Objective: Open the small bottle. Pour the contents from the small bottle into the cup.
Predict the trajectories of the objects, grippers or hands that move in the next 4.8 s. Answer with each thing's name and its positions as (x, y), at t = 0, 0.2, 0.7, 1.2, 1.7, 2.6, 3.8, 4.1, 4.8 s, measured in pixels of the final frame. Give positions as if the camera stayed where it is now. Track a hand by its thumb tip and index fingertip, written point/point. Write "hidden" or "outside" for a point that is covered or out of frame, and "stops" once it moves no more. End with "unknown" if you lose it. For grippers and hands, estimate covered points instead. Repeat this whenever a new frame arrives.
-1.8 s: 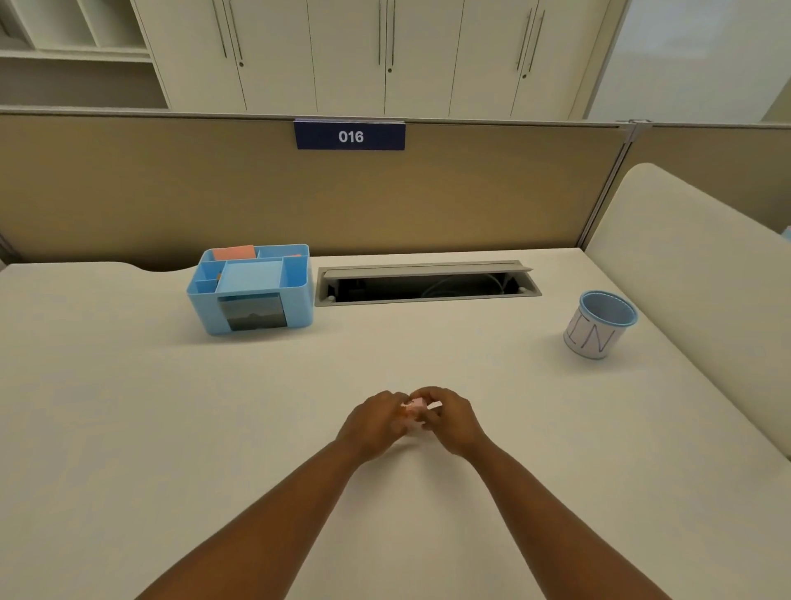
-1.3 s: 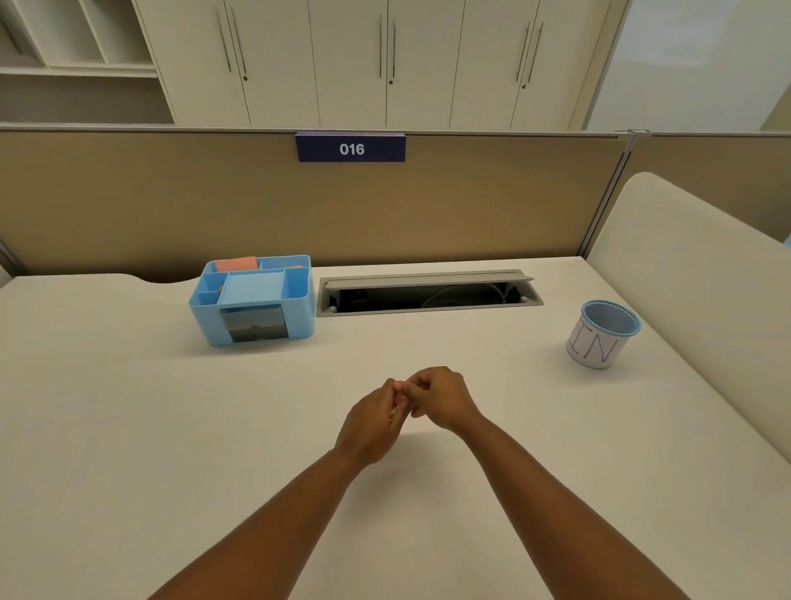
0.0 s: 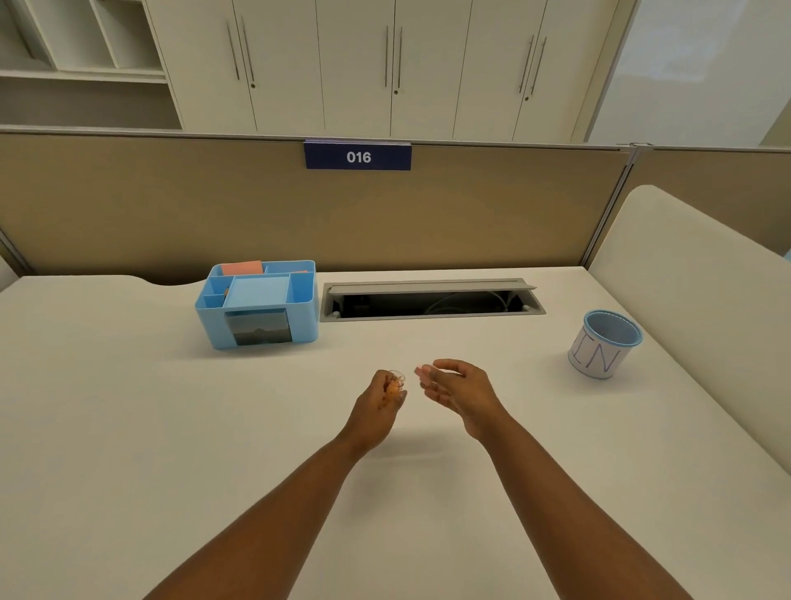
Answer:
small clear bottle: (394, 386) (393, 381) (387, 376) (387, 381) (437, 373) (640, 335) (629, 326) stops
pink bottle cap: hidden (444, 384) (444, 404) (435, 419) stops
left hand: (405, 388)/(403, 384) (401, 381)/(398, 373) (399, 372)/(385, 357) (396, 378)/(386, 363) (444, 367)/(435, 352) (518, 377)/(498, 344) (522, 383)/(506, 357) stops
right hand: (421, 369)/(428, 366) (435, 384)/(438, 380) (431, 407)/(434, 396) (431, 425)/(431, 413) (444, 385)/(442, 373) (653, 344)/(660, 340) (642, 318)/(645, 305) (639, 317)/(644, 307) (644, 330)/(658, 316)

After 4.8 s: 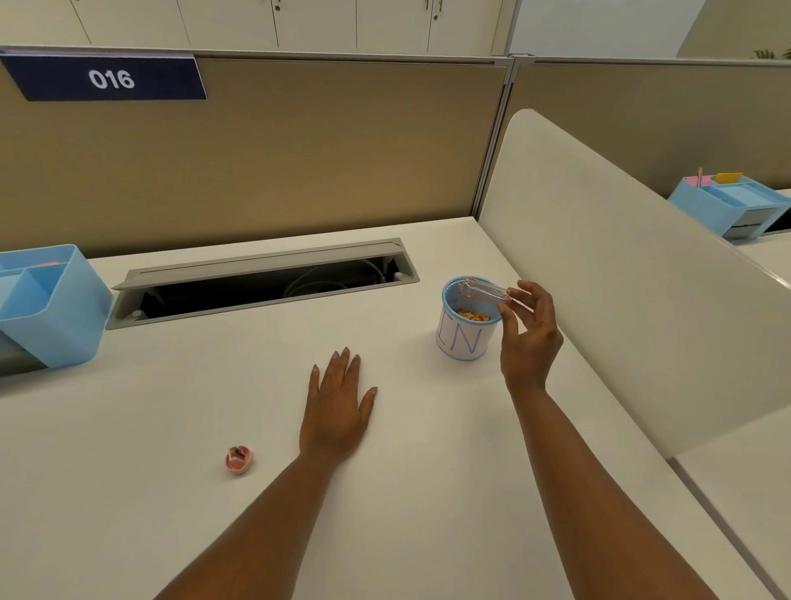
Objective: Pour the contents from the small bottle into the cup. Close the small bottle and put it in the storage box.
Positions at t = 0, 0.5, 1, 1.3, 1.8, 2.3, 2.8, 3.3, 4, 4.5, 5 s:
small clear bottle: (486, 292) (488, 296) (447, 267) (333, 295) (131, 366) (77, 423) (119, 430) (104, 426) (118, 440) (120, 444) (96, 462)
pink bottle cap: (239, 459) (239, 459) hidden hidden hidden (170, 383) (107, 374) (109, 385) (135, 416) (148, 421) (133, 434)
left hand: (369, 383)/(355, 349) (369, 384)/(355, 350) (369, 351)/(357, 325) (333, 298)/(333, 278) (124, 358)/(132, 342) (96, 415)/(92, 401) (122, 424)/(143, 401) (111, 413)/(129, 397) (132, 431)/(157, 424) (140, 441)/(159, 423) (123, 444)/(140, 446)
right hand: (504, 303)/(519, 284) (504, 307)/(515, 282) (473, 286)/(465, 288) (353, 313)/(341, 316) (210, 468)/(221, 427) (146, 395)/(167, 370) (105, 372)/(100, 364) (97, 383)/(99, 361) (125, 426)/(120, 400) (134, 425)/(138, 412) (123, 448)/(111, 419)

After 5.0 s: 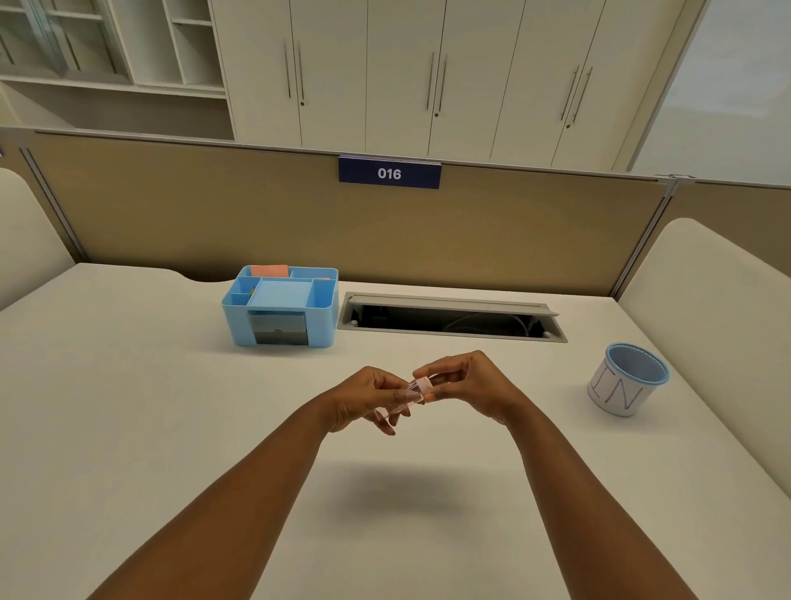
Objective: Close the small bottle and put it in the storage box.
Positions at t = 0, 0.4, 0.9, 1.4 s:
small clear bottle: (398, 401) (392, 394) (352, 347) (304, 298)
pink bottle cap: (424, 388) (415, 385) (376, 347) (326, 299)
left hand: (417, 393)/(421, 399) (405, 392)/(405, 386) (275, 348)/(257, 304) (251, 343)/(244, 297)
right hand: (422, 394)/(413, 376) (408, 397)/(401, 378) (365, 348)/(370, 338) (317, 297)/(325, 290)

